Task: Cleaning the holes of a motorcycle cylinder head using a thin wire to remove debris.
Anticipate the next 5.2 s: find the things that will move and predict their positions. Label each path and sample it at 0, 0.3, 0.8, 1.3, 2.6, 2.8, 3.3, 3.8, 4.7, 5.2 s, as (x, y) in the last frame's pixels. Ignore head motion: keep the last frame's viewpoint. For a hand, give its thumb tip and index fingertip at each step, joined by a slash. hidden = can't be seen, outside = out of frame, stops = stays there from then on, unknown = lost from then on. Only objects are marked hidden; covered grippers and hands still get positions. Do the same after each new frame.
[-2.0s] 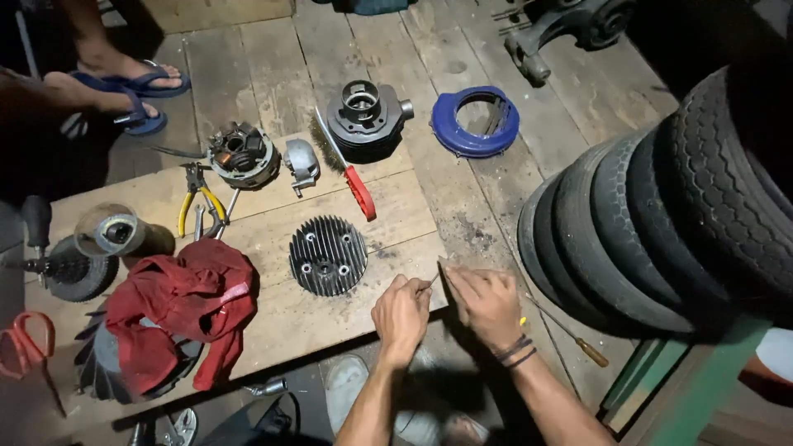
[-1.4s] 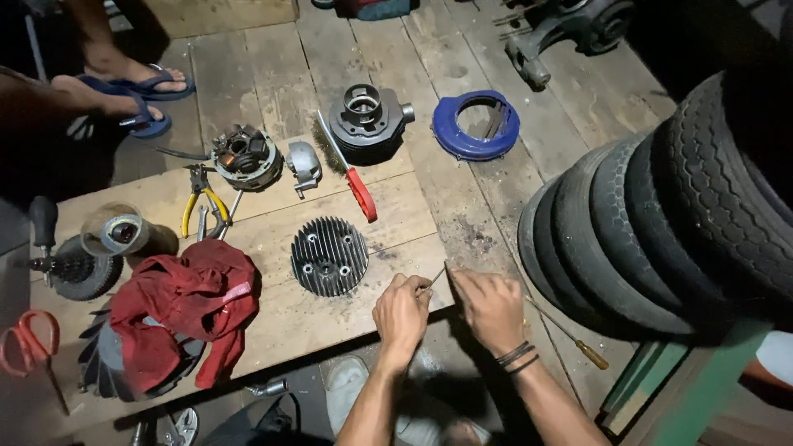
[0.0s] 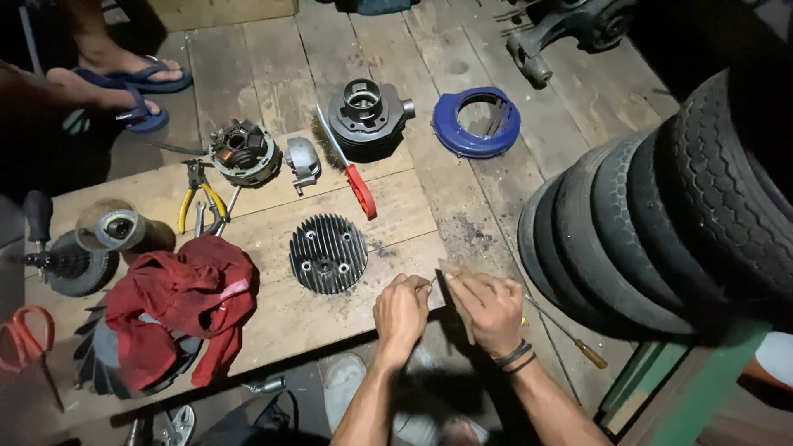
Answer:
brown sandpaper piece: (451, 287) (448, 280) (448, 279) (442, 284) (451, 284) (463, 277) (490, 277) (481, 287) (468, 285) (462, 283)
right hand: (453, 287)/(445, 274) (463, 291)/(449, 266) (457, 293)/(445, 267) (449, 294)/(439, 277) (460, 292)/(448, 277) (481, 283)/(470, 266) (491, 290)/(489, 261) (477, 285)/(473, 272) (467, 290)/(463, 278) (467, 289)/(462, 276)

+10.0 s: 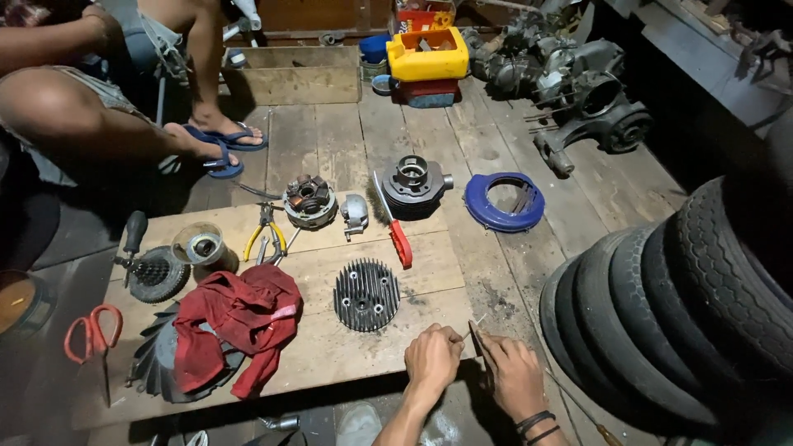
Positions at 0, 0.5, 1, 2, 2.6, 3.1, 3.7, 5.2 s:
brown sandpaper piece: (477, 341) (475, 341) (470, 345) (473, 342) (478, 342) (479, 343) (490, 343) (520, 336)
right hand: (484, 361)/(482, 337) (490, 358)/(479, 338) (479, 361)/(468, 333) (484, 357)/(473, 333) (493, 356)/(480, 331) (482, 355)/(478, 331) (505, 360)/(491, 326) (521, 349)/(520, 325)

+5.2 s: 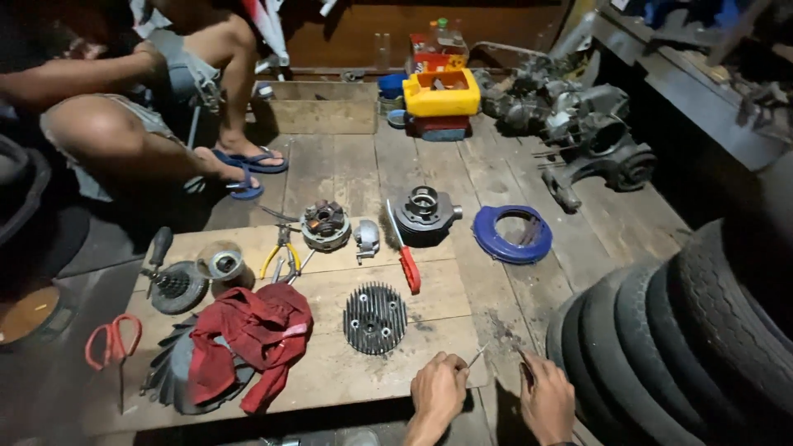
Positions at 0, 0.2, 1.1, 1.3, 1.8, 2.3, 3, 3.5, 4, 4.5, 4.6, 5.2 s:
brown sandpaper piece: (525, 367) (520, 365) (487, 370) (488, 371) (486, 369) (496, 367) (493, 362) (531, 372) (512, 376) (524, 393) (528, 394) (512, 368)
right hand: (526, 380)/(525, 356) (518, 374)/(519, 357) (501, 385)/(494, 364) (517, 401)/(495, 367) (513, 400)/(491, 362) (514, 395)/(503, 365) (515, 393)/(493, 347) (538, 394)/(528, 358) (507, 395)/(504, 372) (528, 390)/(524, 393) (528, 388)/(525, 397) (516, 373)/(512, 357)

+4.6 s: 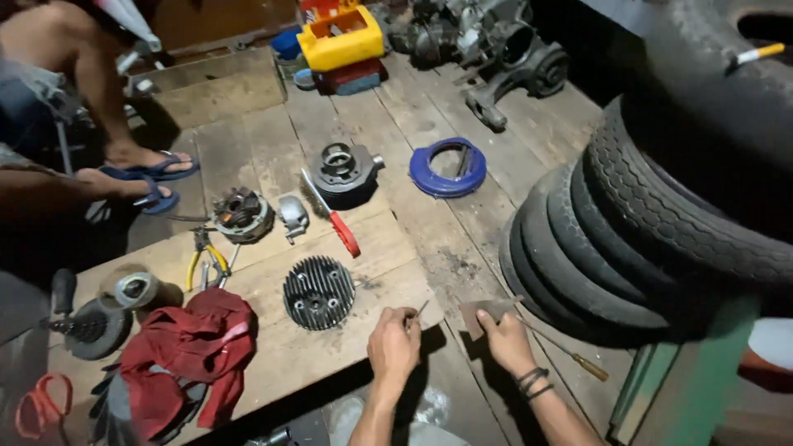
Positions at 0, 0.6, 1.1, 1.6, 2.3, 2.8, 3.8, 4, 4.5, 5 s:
thin metal wire: (421, 308) (429, 303) (429, 304) (429, 301) (432, 301) (430, 302) (431, 298) stops
brown sandpaper piece: (483, 316) (455, 299) (454, 295) (454, 299) (445, 312) (450, 308) (451, 307) (441, 309) stops
right hand: (481, 311)/(482, 320) (459, 302)/(453, 289) (458, 300)/(450, 288) (457, 303)/(448, 288) (448, 310)/(442, 306) (450, 309)/(446, 302) (452, 313)/(449, 303) (446, 317)/(442, 305) (452, 320)/(446, 307) (455, 315)/(442, 305)

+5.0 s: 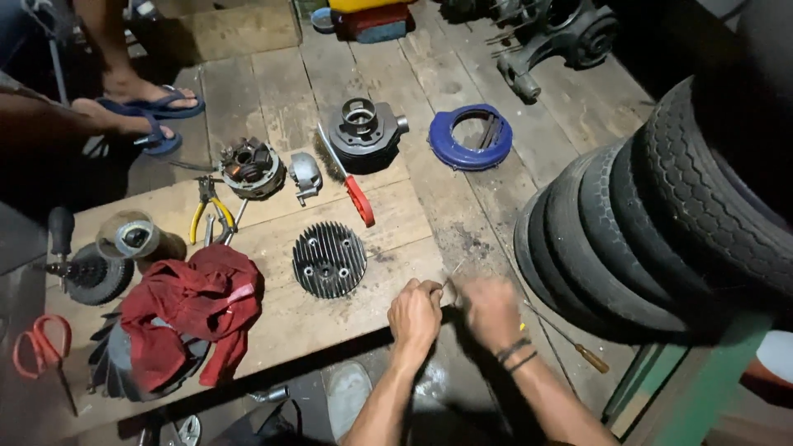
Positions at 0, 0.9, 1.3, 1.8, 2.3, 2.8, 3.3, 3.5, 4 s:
thin metal wire: (451, 274) (446, 285) (393, 306) (394, 291) (361, 235) (387, 241) (358, 251) (229, 269) (96, 411)
brown sandpaper piece: (451, 289) (479, 268) (408, 255) (382, 277) (382, 277) (382, 277) hidden hidden hidden
left hand: (437, 292)/(439, 292) (433, 296)/(436, 297) (395, 324)/(395, 314) (397, 315)/(395, 293) (350, 271)/(353, 255) (262, 313)/(265, 310) (212, 336)/(213, 321) outside outside
right hand: (467, 296)/(455, 285) (489, 280)/(494, 266) (402, 255)/(423, 235) (381, 268)/(378, 274) (371, 212)/(358, 208) (383, 217)/(377, 213) (343, 227)/(349, 228) (229, 272)/(243, 267) (110, 433)/(140, 395)

